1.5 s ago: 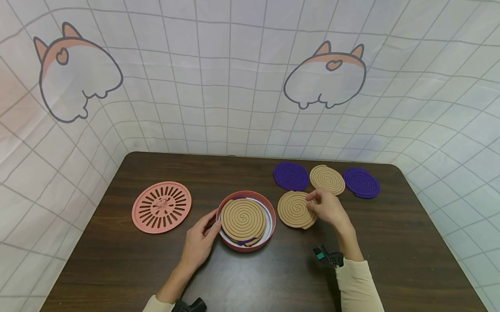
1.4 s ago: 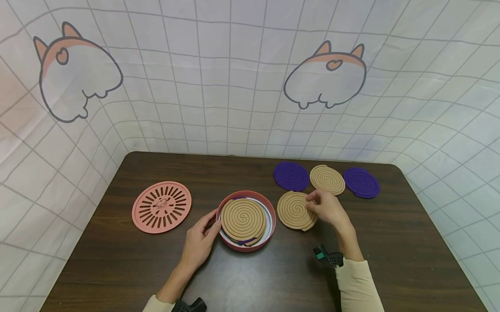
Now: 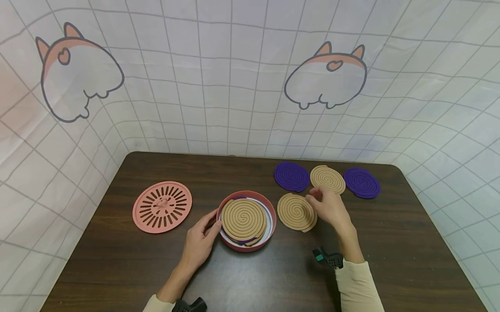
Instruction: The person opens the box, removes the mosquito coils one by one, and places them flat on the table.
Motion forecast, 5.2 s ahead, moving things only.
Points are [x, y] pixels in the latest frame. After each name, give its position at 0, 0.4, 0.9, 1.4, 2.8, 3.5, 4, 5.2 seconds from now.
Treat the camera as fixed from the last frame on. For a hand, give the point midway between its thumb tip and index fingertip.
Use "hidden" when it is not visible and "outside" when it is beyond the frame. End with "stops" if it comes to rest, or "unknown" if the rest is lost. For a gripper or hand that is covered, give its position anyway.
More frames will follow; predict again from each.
right hand: [306, 193] [305, 189] [299, 188] [295, 189] [283, 194] [283, 193] [278, 194] [260, 204]

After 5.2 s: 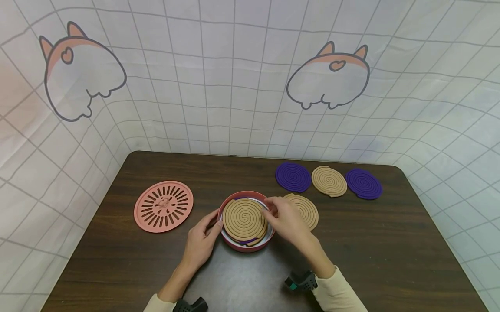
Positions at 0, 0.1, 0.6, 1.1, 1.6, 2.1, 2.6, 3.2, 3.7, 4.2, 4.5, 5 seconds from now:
right hand: [261, 205] [261, 205] [259, 207] [258, 209] [257, 211] [254, 212] [254, 212] [254, 211] [255, 210] [254, 209] [252, 211] [249, 214]

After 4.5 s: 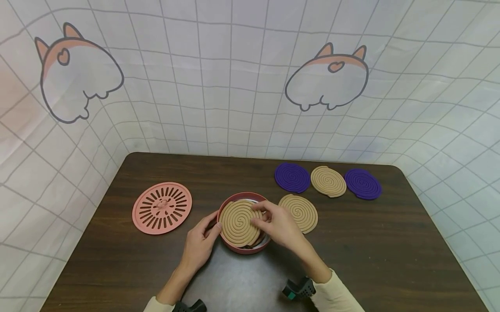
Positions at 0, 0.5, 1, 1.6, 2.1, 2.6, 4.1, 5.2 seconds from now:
tan mosquito coil: [241, 224] [241, 224] [241, 224] [241, 224] [241, 223] [241, 223] [259, 205] [287, 190]
right hand: [251, 213] [248, 216] [247, 216] [247, 216] [246, 216] [246, 216] [267, 201] [294, 187]

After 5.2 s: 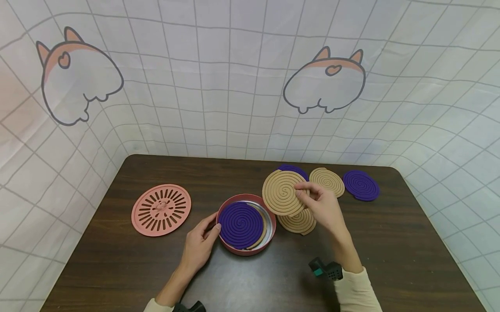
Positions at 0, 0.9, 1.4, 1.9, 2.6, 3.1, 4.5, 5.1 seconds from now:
tan mosquito coil: [285, 192] [302, 190] [305, 194] [306, 194] [301, 196] [294, 200] [314, 191] [327, 193]
right hand: [293, 189] [309, 186] [313, 185] [313, 185] [307, 187] [298, 191] [321, 183] [335, 182]

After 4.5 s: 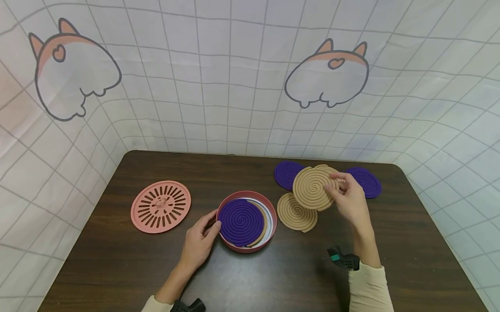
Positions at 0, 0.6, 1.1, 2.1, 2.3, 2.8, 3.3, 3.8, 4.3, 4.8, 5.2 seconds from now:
tan mosquito coil: [315, 188] [328, 190] [334, 196] [340, 205] [340, 205] [339, 207] [337, 207] [337, 208] [338, 210] [339, 212] [340, 214]
right hand: [323, 179] [337, 179] [342, 184] [348, 193] [348, 194] [346, 194] [345, 194] [345, 195] [347, 199] [350, 204] [353, 205]

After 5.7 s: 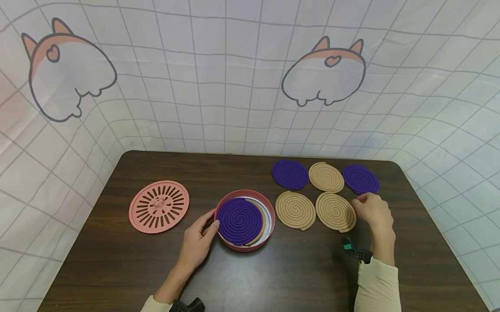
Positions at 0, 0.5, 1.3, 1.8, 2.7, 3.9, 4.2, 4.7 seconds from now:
right hand: [352, 199] [350, 193] [341, 186] [338, 185] [329, 186] [322, 186] stops

